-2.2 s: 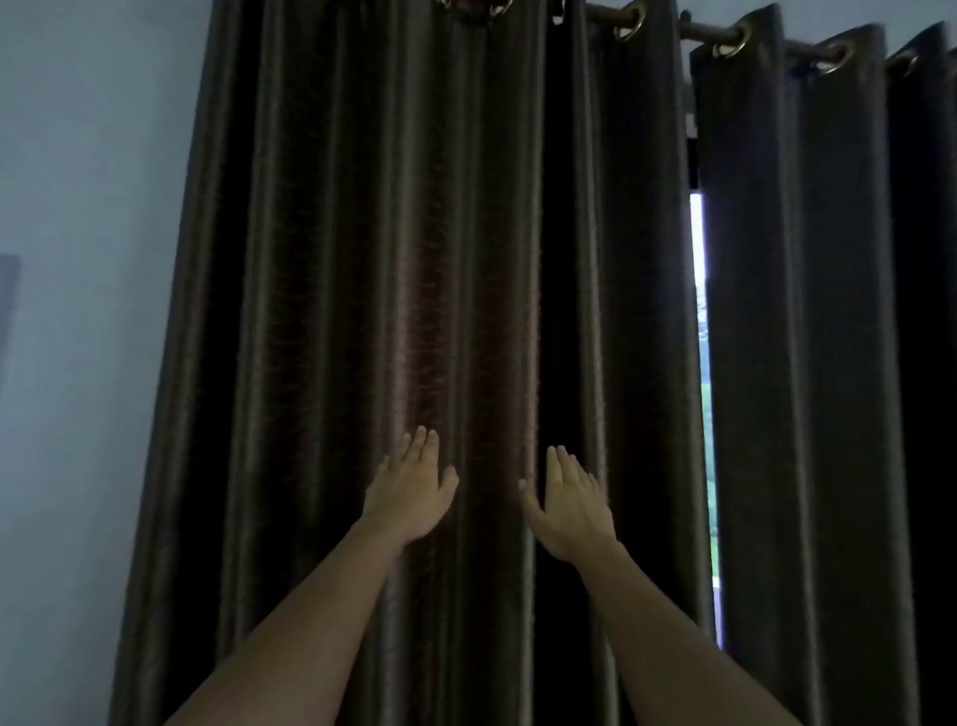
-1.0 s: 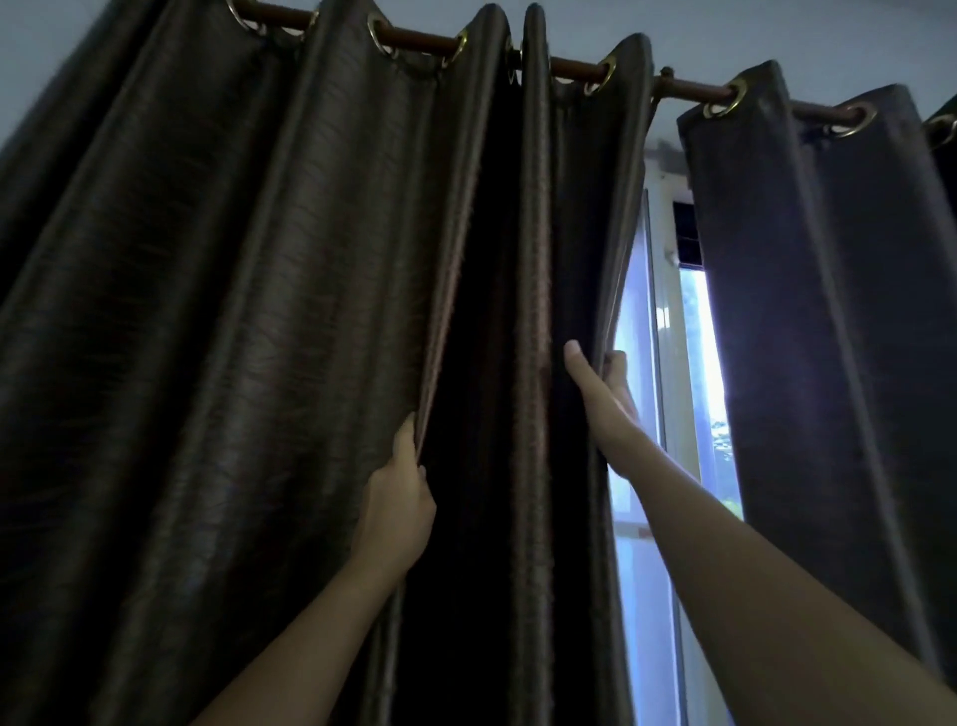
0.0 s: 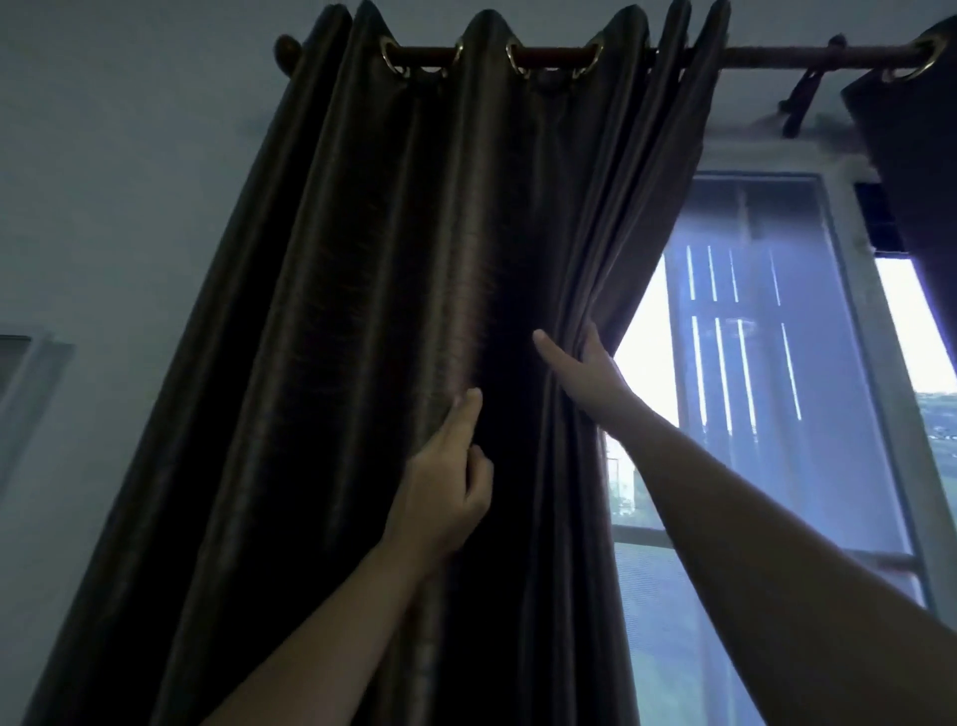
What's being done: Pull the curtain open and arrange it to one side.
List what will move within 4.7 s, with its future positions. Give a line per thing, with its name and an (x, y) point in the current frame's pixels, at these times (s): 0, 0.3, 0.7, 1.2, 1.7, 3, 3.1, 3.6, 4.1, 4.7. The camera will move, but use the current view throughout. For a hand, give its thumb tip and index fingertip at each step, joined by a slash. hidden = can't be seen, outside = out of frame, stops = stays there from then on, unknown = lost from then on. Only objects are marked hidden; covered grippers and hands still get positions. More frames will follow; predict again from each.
dark brown curtain panel: (411, 389) (433, 370) (415, 376) (331, 364) (334, 347) (254, 362) (255, 367) (310, 306) hidden hidden
dark brown curtain panel: (920, 165) (920, 165) (920, 165) (920, 165) (920, 165) (920, 165) (920, 165) (920, 165) (920, 165) outside
left hand: (478, 450)/(474, 385) (300, 371)/(271, 328) (274, 353)/(250, 341) (307, 352)/(315, 338) (260, 361)/(259, 347) (190, 363)/(206, 353) (190, 345)/(177, 323) (541, 309)/(509, 263) outside/(931, 343) outside
right hand: (531, 332)/(557, 314) (537, 340)/(579, 316) (518, 346)/(561, 280) (328, 329)/(328, 254) (358, 245)/(425, 220) (284, 250)/(325, 231) (320, 254)/(353, 236) (689, 339)/(721, 292) outside outside

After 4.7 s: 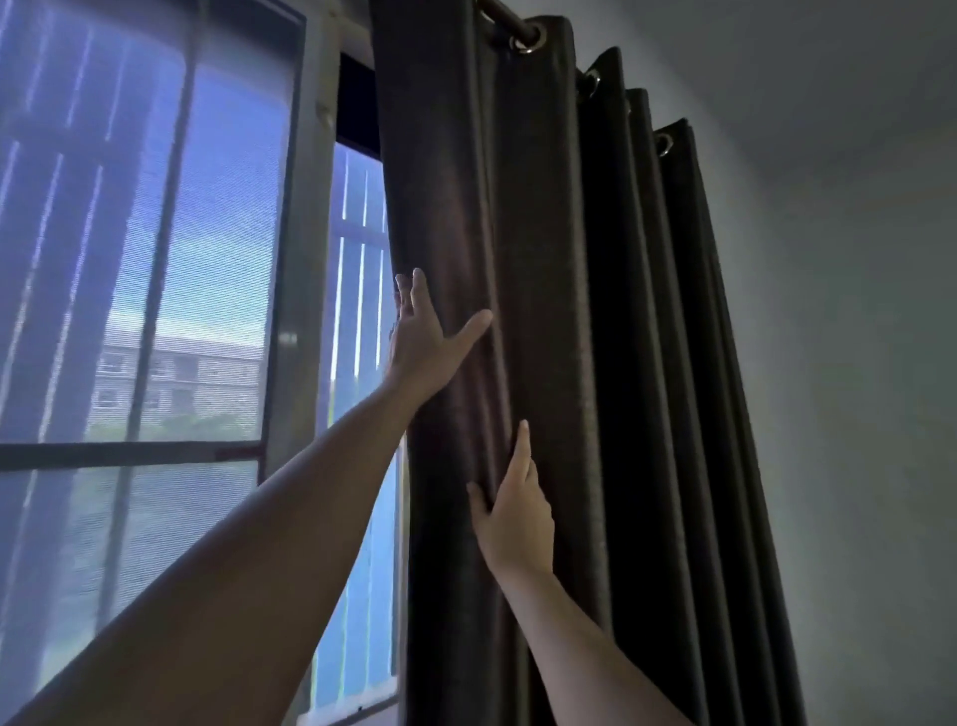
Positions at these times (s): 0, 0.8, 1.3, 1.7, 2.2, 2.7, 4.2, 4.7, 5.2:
dark brown curtain panel: (576, 404) (618, 404) (685, 390) (677, 414) (690, 437) (706, 433) (749, 477) (758, 497) (730, 531)
left hand: (494, 313)/(423, 264) (554, 330)/(542, 271) (644, 348)/(641, 300) (653, 348)/(618, 305) (651, 380)/(610, 347) (673, 362)/(648, 330) (729, 435)/(703, 399) (720, 512)/(693, 485) (689, 568)/(674, 531)
right hand: (478, 475)/(532, 415) (579, 477)/(605, 426) (667, 460)/(704, 405) (640, 461)/(701, 421) (645, 513)/(690, 467) (676, 475)/(734, 443) (725, 514)/(740, 474) (749, 538)/(756, 508) (725, 561)/(709, 541)

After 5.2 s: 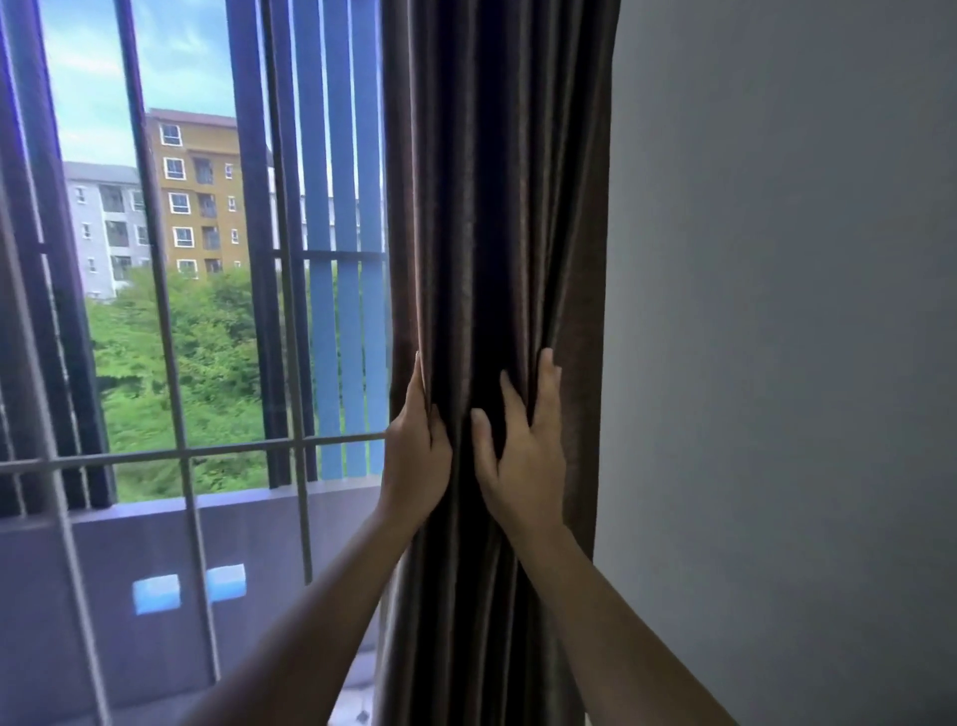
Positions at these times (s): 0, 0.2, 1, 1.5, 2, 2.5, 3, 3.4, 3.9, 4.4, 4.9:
dark brown curtain panel: (493, 359) (477, 376) (522, 405) (532, 424) (524, 409) (526, 421) (534, 417) (523, 417) (526, 427) (525, 429) (519, 431)
left hand: (425, 410)/(415, 350) (381, 442)/(378, 380) (399, 476)/(428, 451) (470, 490)/(456, 436) (423, 497)/(436, 431) (422, 506)/(434, 420) (495, 494)/(460, 408) (441, 484)/(437, 409) (436, 497)/(440, 416) (470, 504)/(463, 433) (449, 493)/(443, 419)
right hand: (478, 409)/(499, 376) (425, 444)/(476, 404) (452, 568)/(452, 495) (425, 650)/(426, 571) (486, 464)/(522, 416) (440, 609)/(439, 533) (438, 646)/(433, 594) (496, 486)/(531, 452) (467, 571)/(468, 496) (445, 617)/(436, 540) (488, 503)/(504, 469)

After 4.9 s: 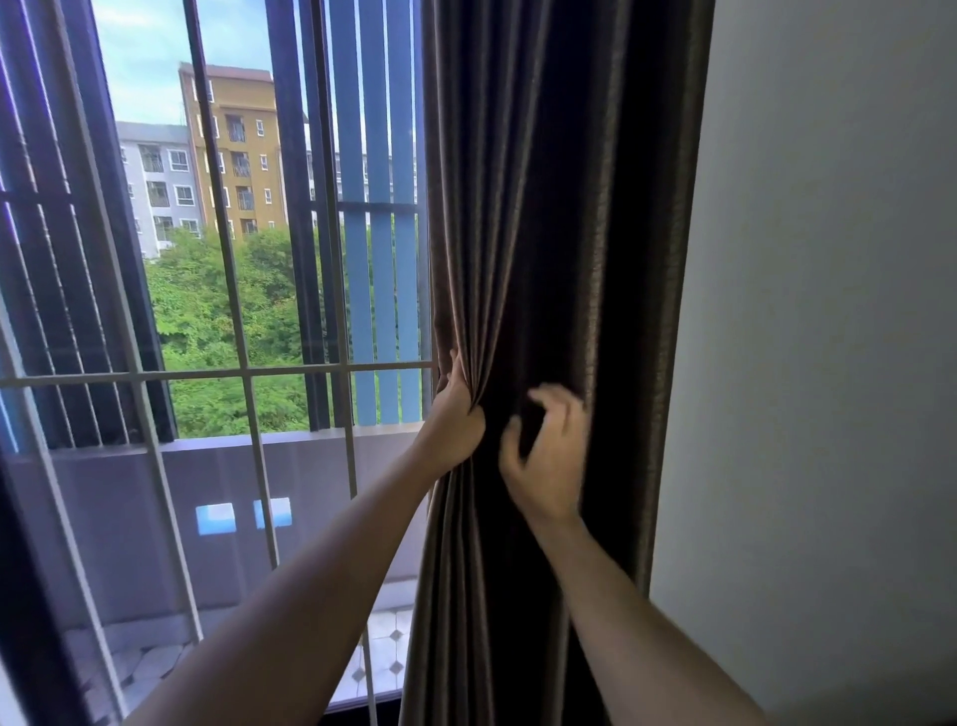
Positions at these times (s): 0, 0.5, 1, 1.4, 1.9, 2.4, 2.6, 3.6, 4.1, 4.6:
dark brown curtain panel: (546, 359) (546, 350) (549, 356) (554, 363) (545, 374) (511, 379) (508, 385) (507, 390) (512, 394) (490, 384)
left hand: (480, 412)/(475, 348) (473, 428)/(474, 355) (484, 423)/(477, 344) (555, 418)/(517, 342) (466, 418)/(462, 346) (483, 418)/(480, 336) (493, 425)/(498, 335) (519, 449)/(513, 410) (543, 426)/(497, 379) (503, 413)/(494, 386)
right hand: (516, 418)/(531, 390) (523, 424)/(520, 387) (491, 493)/(482, 455) (471, 525)/(472, 471) (602, 365)/(670, 333) (513, 492)/(496, 460) (487, 528)/(477, 492) (433, 530)/(472, 474) (462, 535)/(465, 511) (539, 477)/(508, 478)

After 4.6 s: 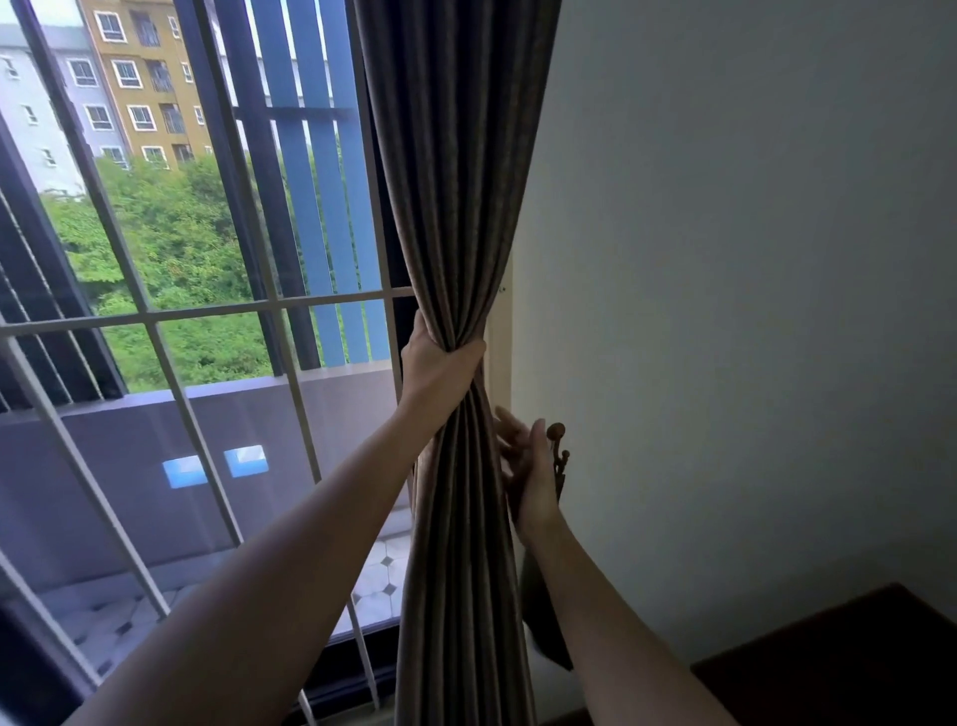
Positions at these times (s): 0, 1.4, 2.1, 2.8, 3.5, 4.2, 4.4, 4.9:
dark brown curtain panel: (453, 314) (471, 323) (473, 326) (485, 318) (491, 332) (481, 323) (473, 325) (492, 328)
brown fabric curtain tieback: (538, 599) (564, 582) (426, 532) (364, 542) (407, 474) (393, 502) (391, 486) (377, 448)
left hand: (471, 347)/(459, 317) (487, 351)/(473, 316) (487, 351)/(469, 310) (503, 354)/(479, 309) (442, 288)/(483, 300) (440, 437)/(458, 443) (443, 431)/(452, 440) (363, 447)/(371, 460)
right hand: (515, 417)/(481, 419) (534, 487)/(533, 480) (485, 438)/(457, 435) (406, 432)/(493, 405) (450, 410)/(480, 405) (442, 409)/(477, 409) (442, 383)/(474, 400) (468, 392)/(484, 412)

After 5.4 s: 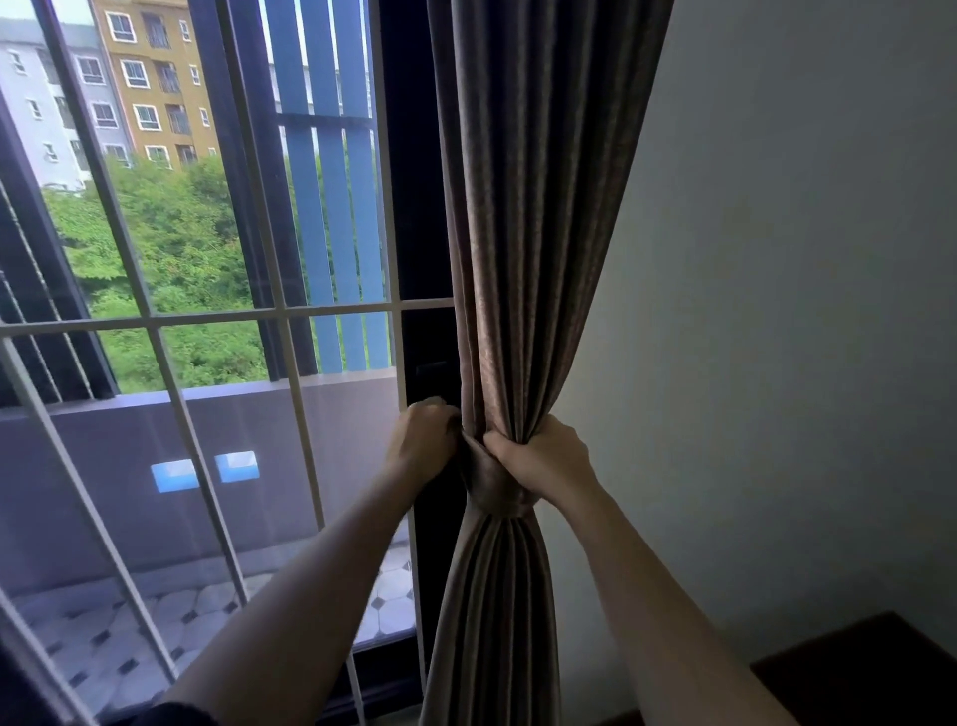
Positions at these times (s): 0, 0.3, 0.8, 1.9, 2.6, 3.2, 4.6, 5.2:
dark brown curtain panel: (513, 359) (514, 355) (502, 365) (488, 351) (476, 343) (485, 353) (478, 362) (479, 365)
brown fabric curtain tieback: (490, 486) (498, 488) (500, 484) (510, 483) (512, 470) (558, 502) (481, 506) (485, 516)
left hand: (451, 418)/(458, 418) (458, 413)/(476, 428) (477, 487)/(500, 462) (503, 479)/(503, 454) (492, 470)/(487, 449) (496, 473)/(499, 456) (494, 450)/(475, 446) (477, 513)/(453, 465)
right hand: (488, 428)/(511, 428) (486, 426)/(509, 419) (482, 426)/(497, 417) (524, 449)/(493, 439) (524, 439)/(516, 430) (555, 529)/(551, 518) (486, 476)/(496, 449) (450, 469)/(464, 440)

